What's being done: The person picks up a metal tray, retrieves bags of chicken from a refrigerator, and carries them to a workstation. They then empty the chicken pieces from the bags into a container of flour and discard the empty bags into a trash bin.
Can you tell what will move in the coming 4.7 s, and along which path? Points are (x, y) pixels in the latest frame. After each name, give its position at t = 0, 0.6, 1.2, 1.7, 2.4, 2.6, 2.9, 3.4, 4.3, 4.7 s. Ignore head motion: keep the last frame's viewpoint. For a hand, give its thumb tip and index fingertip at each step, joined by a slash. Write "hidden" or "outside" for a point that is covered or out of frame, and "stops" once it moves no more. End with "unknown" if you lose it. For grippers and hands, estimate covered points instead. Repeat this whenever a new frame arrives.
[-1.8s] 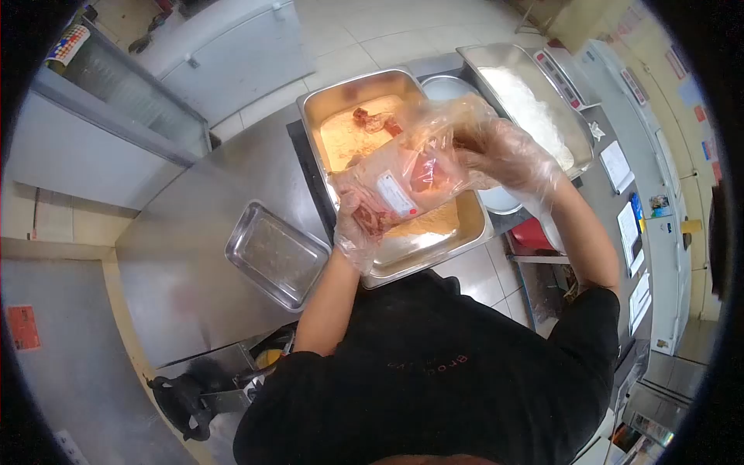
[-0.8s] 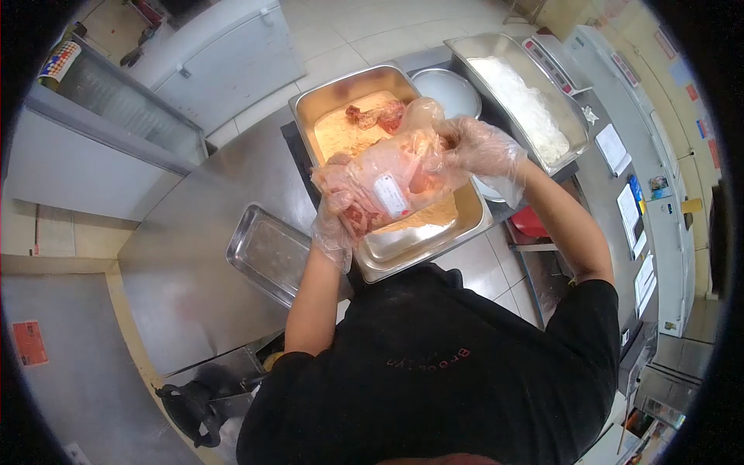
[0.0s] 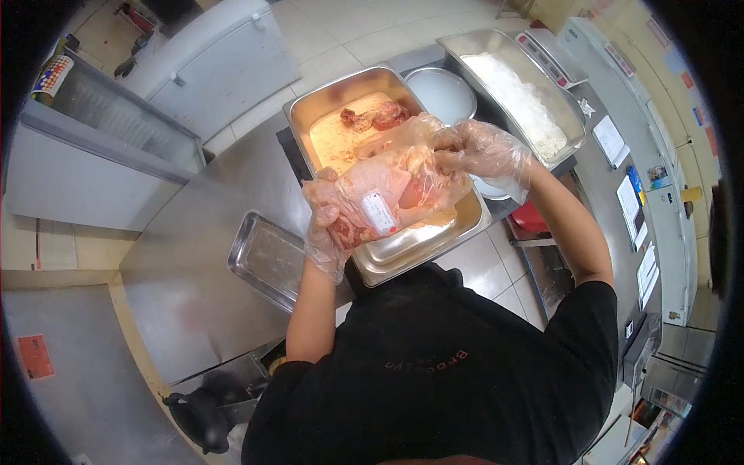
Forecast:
clear plastic bag of chicken: (386, 188) (387, 187) (391, 198) (423, 199) (446, 186) (420, 175) (404, 174) (379, 149) (340, 151) (328, 152)
raw chicken piece: hidden hidden hidden hidden hidden hidden hidden (410, 163) (388, 155) (390, 158)
left hand: (336, 210)/(340, 168) (320, 198)/(343, 178) (362, 172)/(387, 172) (438, 203)/(416, 197) (426, 213)/(435, 183) (439, 208)/(418, 185) (378, 178)/(402, 177) (323, 149)/(356, 125) (288, 155)/(316, 129) (276, 156)/(302, 131)
right hand: (444, 164)/(442, 160) (461, 224)/(446, 173) (405, 159)/(414, 158) (436, 190)/(438, 193) (477, 211)/(477, 202) (435, 159)/(430, 143) (422, 172)/(379, 151) (439, 208)/(436, 158) (389, 166)/(378, 142) (394, 177)/(386, 136)

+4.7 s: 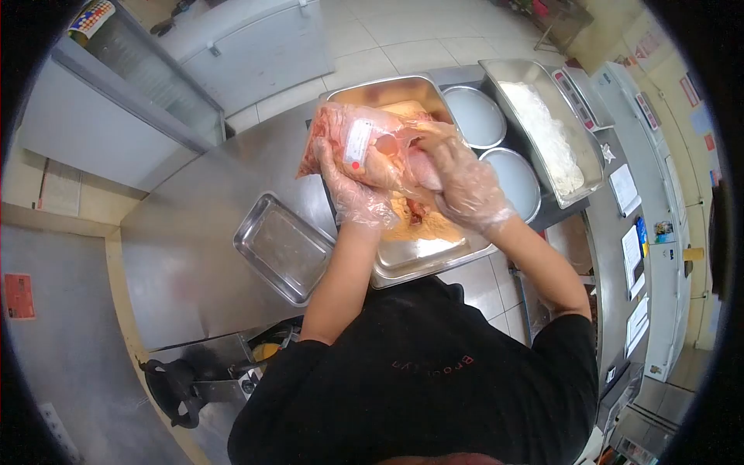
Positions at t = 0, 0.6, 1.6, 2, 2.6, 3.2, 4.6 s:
clear plastic bag of chicken: (370, 148) (371, 161) (302, 173) (315, 178) (343, 172) (340, 170) (355, 169)
raw chicken piece: (428, 166) (467, 151) (395, 179) stops
raw chicken piece: hidden (404, 165) (333, 173) (352, 179) (389, 184) (429, 175) (393, 237)
left hand: (319, 140)/(347, 122) (305, 149)/(327, 134) (241, 186)/(251, 160) (258, 181)/(273, 153) (297, 166)/(319, 146) (289, 156)/(313, 140) (322, 171)/(331, 157)
right hand: (428, 185)/(428, 145) (453, 156)/(446, 140) (409, 194)/(396, 171) (421, 176)/(423, 163) (397, 194)/(398, 182) (439, 164)/(436, 159) (395, 188)/(387, 178)

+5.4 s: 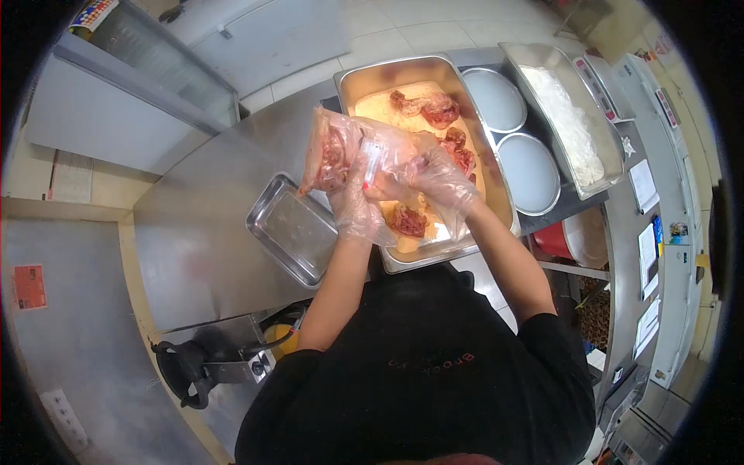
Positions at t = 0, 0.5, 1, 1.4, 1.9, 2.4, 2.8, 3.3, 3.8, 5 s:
clear plastic bag of chicken: (366, 157) (362, 152) (319, 134) (336, 129) (363, 134) (331, 136) (328, 145) (365, 145) (360, 143) (356, 153)
raw chicken piece: (416, 160) (440, 160) (443, 169) (418, 195) (418, 195) (418, 195) hidden hidden hidden hidden
raw chicken piece: hidden (403, 161) (379, 130) (399, 131) (435, 149) (442, 188) (413, 205) stops
raw chicken piece: hidden (378, 138) (336, 116) (357, 111) (401, 126) (358, 117) (359, 123) (402, 135) (402, 140) (407, 164)
left hand: (362, 159)/(350, 151) (335, 150)/(346, 140) (286, 142)/(298, 125) (309, 132)/(320, 115) (351, 142)/(352, 130) (308, 140)/(325, 126) (309, 136)/(318, 128) (348, 152)/(353, 138) (341, 146)/(344, 135) (338, 156)/(344, 145)
right hand: (400, 179)/(402, 162) (449, 157)/(445, 139) (464, 159)/(459, 147) (448, 175)/(449, 157) (414, 162)/(433, 139) (440, 171)/(437, 169) (446, 202)/(433, 190) (409, 160)/(409, 152) (429, 146)/(421, 140) (422, 167)/(406, 153)

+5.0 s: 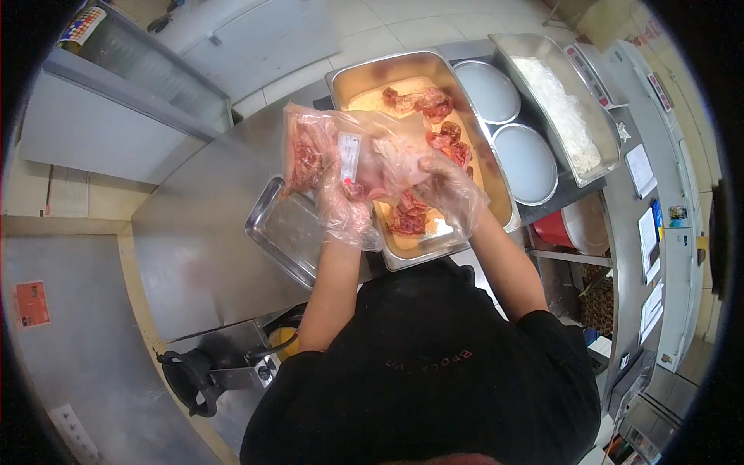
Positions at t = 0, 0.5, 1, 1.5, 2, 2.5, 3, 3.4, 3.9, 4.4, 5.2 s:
clear plastic bag of chicken: (351, 151) (356, 154) (321, 146) (317, 152) (372, 151) (453, 124) (457, 168) (533, 296) (542, 464) outside outside
raw chicken piece: (403, 160) (425, 162) (441, 181) (413, 177) (413, 177) (413, 177) (413, 177) (413, 177) hidden hidden hidden
left hand: (333, 155)/(339, 143) (333, 154)/(347, 141) (297, 145)/(311, 131) (293, 156)/(299, 139) (328, 152)/(353, 139) (440, 174)/(438, 194) (416, 143)/(417, 131) (534, 251)/(539, 247) outside/(571, 456) outside outside
right hand: (418, 162)/(401, 149) (451, 165)/(413, 143) (467, 171)/(442, 163) (424, 167)/(440, 143) (421, 150)/(412, 150) (444, 91)/(441, 92) (468, 157)/(472, 128) (525, 337)/(528, 300) outside/(536, 457) outside outside

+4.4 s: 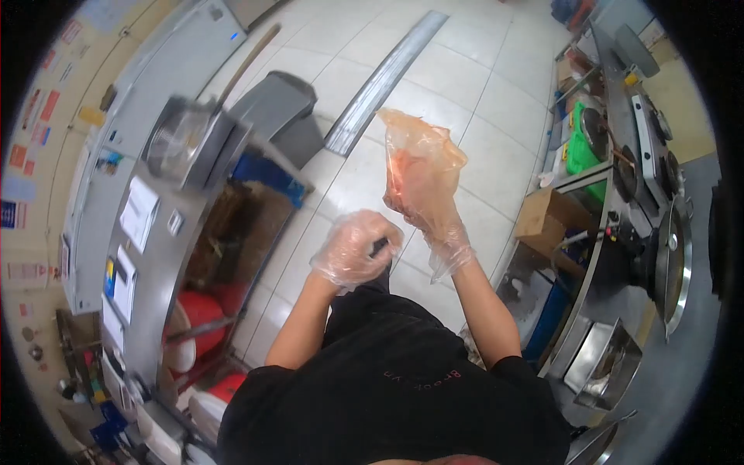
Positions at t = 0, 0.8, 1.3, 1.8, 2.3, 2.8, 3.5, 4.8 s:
clear plastic bag of chicken: (421, 165) outside outside outside outside outside outside outside
left hand: (391, 242)/(397, 230) outside outside outside outside outside outside outside
right hand: (433, 192)/(419, 183) outside outside outside outside outside outside outside

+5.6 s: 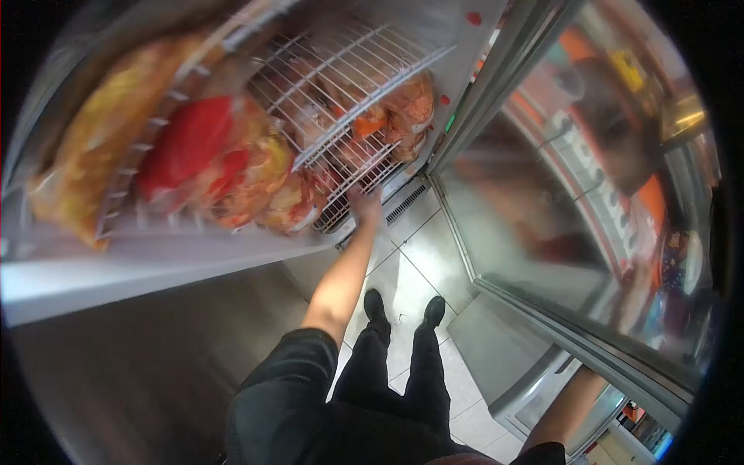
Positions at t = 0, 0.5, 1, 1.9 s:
glass refrigerator door: (564, 203) (595, 229) (627, 200) (232, 328)
left hand: (381, 188)/(362, 186) (325, 335)/(326, 336) (398, 386)/(412, 369) (398, 421)/(396, 411)
right hand: (635, 263)/(631, 259) (523, 349)/(524, 341) (444, 392)/(449, 381) outside

